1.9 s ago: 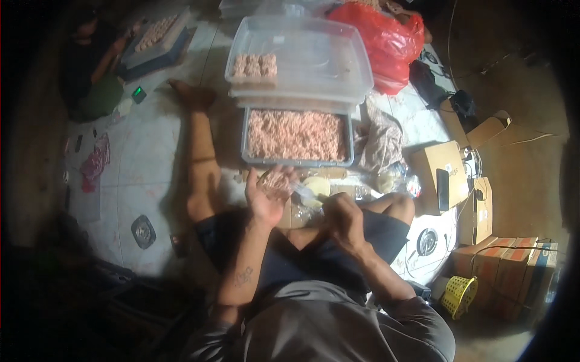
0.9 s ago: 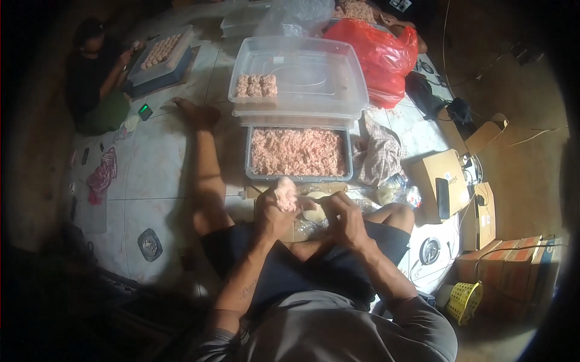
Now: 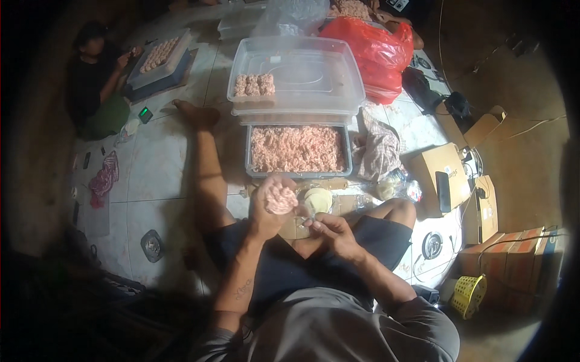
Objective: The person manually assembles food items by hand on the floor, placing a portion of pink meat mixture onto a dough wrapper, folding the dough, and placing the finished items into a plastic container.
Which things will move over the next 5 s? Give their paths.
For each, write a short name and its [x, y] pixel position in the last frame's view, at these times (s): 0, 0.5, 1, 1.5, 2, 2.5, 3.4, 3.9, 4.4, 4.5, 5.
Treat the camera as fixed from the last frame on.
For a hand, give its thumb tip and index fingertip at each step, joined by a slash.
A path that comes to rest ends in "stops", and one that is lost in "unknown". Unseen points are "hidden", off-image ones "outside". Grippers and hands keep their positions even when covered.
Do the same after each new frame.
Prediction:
metal fork: [309, 215] [306, 219] [298, 202] [310, 201] [298, 206] [349, 170] [350, 153] [313, 161] [333, 157] [334, 157] [342, 157]
meat dumpling in dough wrapper: [281, 199] [293, 200] [285, 196] [291, 202] [287, 197] [255, 94] [247, 78] [243, 72] stops
left hand: [303, 207]/[292, 193] [313, 206]/[299, 196] [314, 203]/[291, 192] [307, 202]/[293, 189] [305, 205]/[295, 193] [271, 109]/[262, 88] [256, 70]/[251, 71] [300, 191]/[303, 192] [286, 191]/[277, 168] [289, 196]/[266, 167] [243, 193]/[280, 179]
right hand: [312, 223]/[305, 225] [310, 221]/[306, 218] [312, 215]/[308, 211] [332, 210]/[327, 204] [324, 209]/[321, 202] [354, 178]/[352, 175] [365, 165]/[363, 160] [328, 155]/[329, 156] [343, 159]/[343, 156] [344, 161]/[342, 158] [353, 162]/[351, 160]

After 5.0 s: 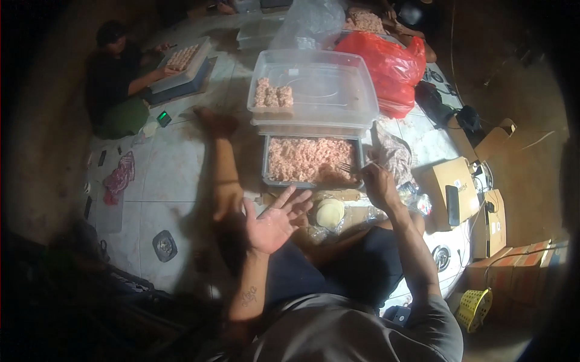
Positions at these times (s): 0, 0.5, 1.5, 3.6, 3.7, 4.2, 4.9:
metal fork: [355, 169] [355, 172] [343, 163] [335, 159] [332, 162] [339, 156] [351, 170]
meat dumpling in dough wrapper: hidden hidden hidden [330, 210] [330, 210] [325, 210] [321, 176]
left hand: [259, 199]/[295, 188] [279, 200]/[308, 177] [272, 190]/[315, 185] [328, 212]/[321, 211] [324, 209]/[319, 209] [320, 211]/[316, 208] [279, 161]/[321, 157]
right hand: [366, 173]/[364, 172] [363, 178]/[361, 176] [353, 175]/[353, 175] [338, 157]/[341, 162] [336, 154]/[337, 159] [345, 158]/[345, 162] [356, 180]/[353, 172]

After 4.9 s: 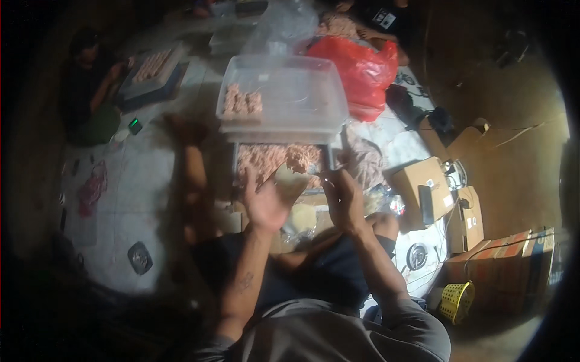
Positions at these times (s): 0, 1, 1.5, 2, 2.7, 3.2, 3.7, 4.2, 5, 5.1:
metal fork: [321, 176] [303, 221] [288, 171] [282, 161] [290, 197] [287, 217] [290, 211] [286, 227] [301, 229] [299, 227]
meat dumpling in dough wrapper: [290, 183] [276, 213] [271, 223] [275, 225] [265, 214] [265, 216] [277, 231] [264, 210] stops
left hand: [247, 169]/[290, 164] [239, 199]/[283, 194] [235, 205]/[269, 194] [250, 209]/[278, 209] [235, 194]/[278, 194] [235, 200]/[274, 195] [262, 218]/[282, 204] [282, 216]/[275, 208] [290, 219]/[271, 203] [290, 224]/[272, 206]
right hand: [326, 185]/[323, 177] [315, 233]/[302, 219] [302, 174]/[297, 172] [295, 162]/[295, 164] [298, 196]/[292, 192] [303, 228]/[295, 218] [281, 226]/[278, 216] [292, 231]/[284, 234] [309, 229]/[306, 228] [305, 235]/[301, 237]

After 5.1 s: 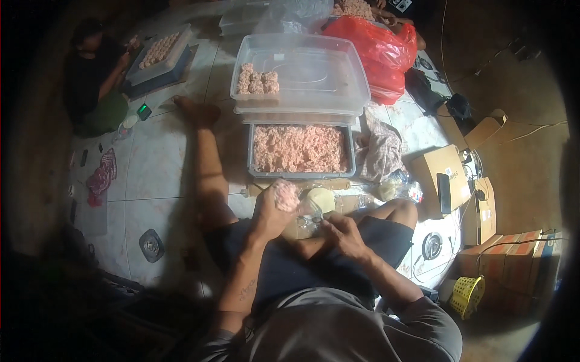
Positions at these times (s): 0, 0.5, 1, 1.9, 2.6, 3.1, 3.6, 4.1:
metal fork: [317, 213] [306, 208] [306, 205] [323, 156] [332, 209] [317, 205] [341, 156] [340, 161]
meat dumpling in dough wrapper: [286, 195] [290, 200] [289, 196] [296, 216] [283, 211] [294, 203] [281, 206] [268, 208]
left hand: [309, 210]/[289, 190] [313, 207]/[299, 193] [319, 202]/[299, 189] [314, 232]/[310, 214] [304, 221]/[303, 203] [312, 211]/[299, 201] [306, 213]/[296, 203] [290, 222]/[278, 213]
right hand: [323, 222]/[318, 224] [316, 222]/[310, 219] [312, 219]/[307, 217] [336, 166]/[332, 159] [356, 219]/[351, 215] [339, 214]/[339, 211] [342, 179]/[336, 176] [352, 162]/[351, 161]

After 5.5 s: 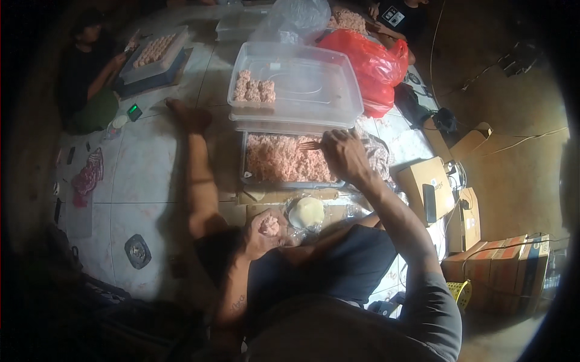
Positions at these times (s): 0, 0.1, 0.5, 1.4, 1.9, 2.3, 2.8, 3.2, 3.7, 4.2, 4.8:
metal fork: [315, 146] [307, 148] [320, 168] [298, 215] [298, 216] [327, 161] [337, 160] [337, 160] [344, 155] [331, 172] [313, 137]
meat dumpling in dough wrapper: [270, 225] [272, 225] [276, 223] [282, 211] [281, 213] [285, 192] [289, 92] [283, 101] stops
left hand: [291, 239]/[283, 228] [292, 238]/[283, 224] [296, 237]/[285, 217] [301, 220]/[294, 204] [302, 222]/[294, 202] [300, 196]/[294, 177] [295, 204]/[293, 195] [299, 212]/[294, 205] [305, 214]/[301, 201] [304, 214]/[296, 202] [314, 212]/[308, 209]
right hand: [327, 144]/[327, 140] [314, 148]/[315, 143] [326, 168]/[330, 166] [324, 221]/[325, 220] [326, 221]/[326, 220] [306, 187]/[306, 161] [286, 89]/[289, 85] [292, 86]/[291, 89] [331, 154]/[336, 152] [332, 179]/[344, 177] [320, 136]/[322, 134]

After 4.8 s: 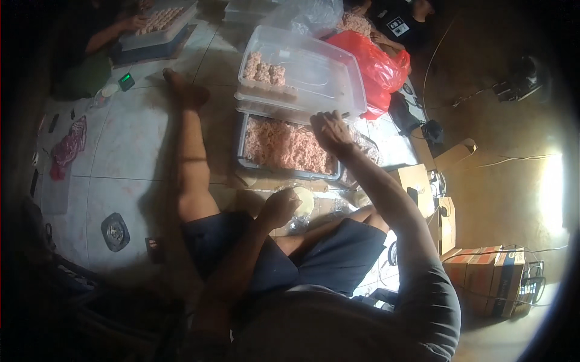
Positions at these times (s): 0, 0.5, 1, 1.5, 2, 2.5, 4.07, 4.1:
metal fork: [308, 128] [299, 161] [293, 160] [327, 164] [312, 187] [325, 181] [317, 178] [316, 177]
meat dumpling in dough wrapper: [301, 199] [295, 200] [291, 202] [306, 159] [273, 171] [286, 182] stops
left hand: [299, 202]/[293, 199] [298, 211]/[295, 201] [300, 211]/[294, 203] [276, 144]/[309, 144] [241, 156]/[281, 149] [257, 155]/[295, 162] stops
right hand: [313, 127]/[315, 126] [315, 154]/[320, 155] [313, 156]/[316, 159] [328, 173]/[326, 169] [322, 201]/[319, 192] [329, 193]/[328, 187] [321, 187]/[318, 179] [320, 187]/[318, 179]

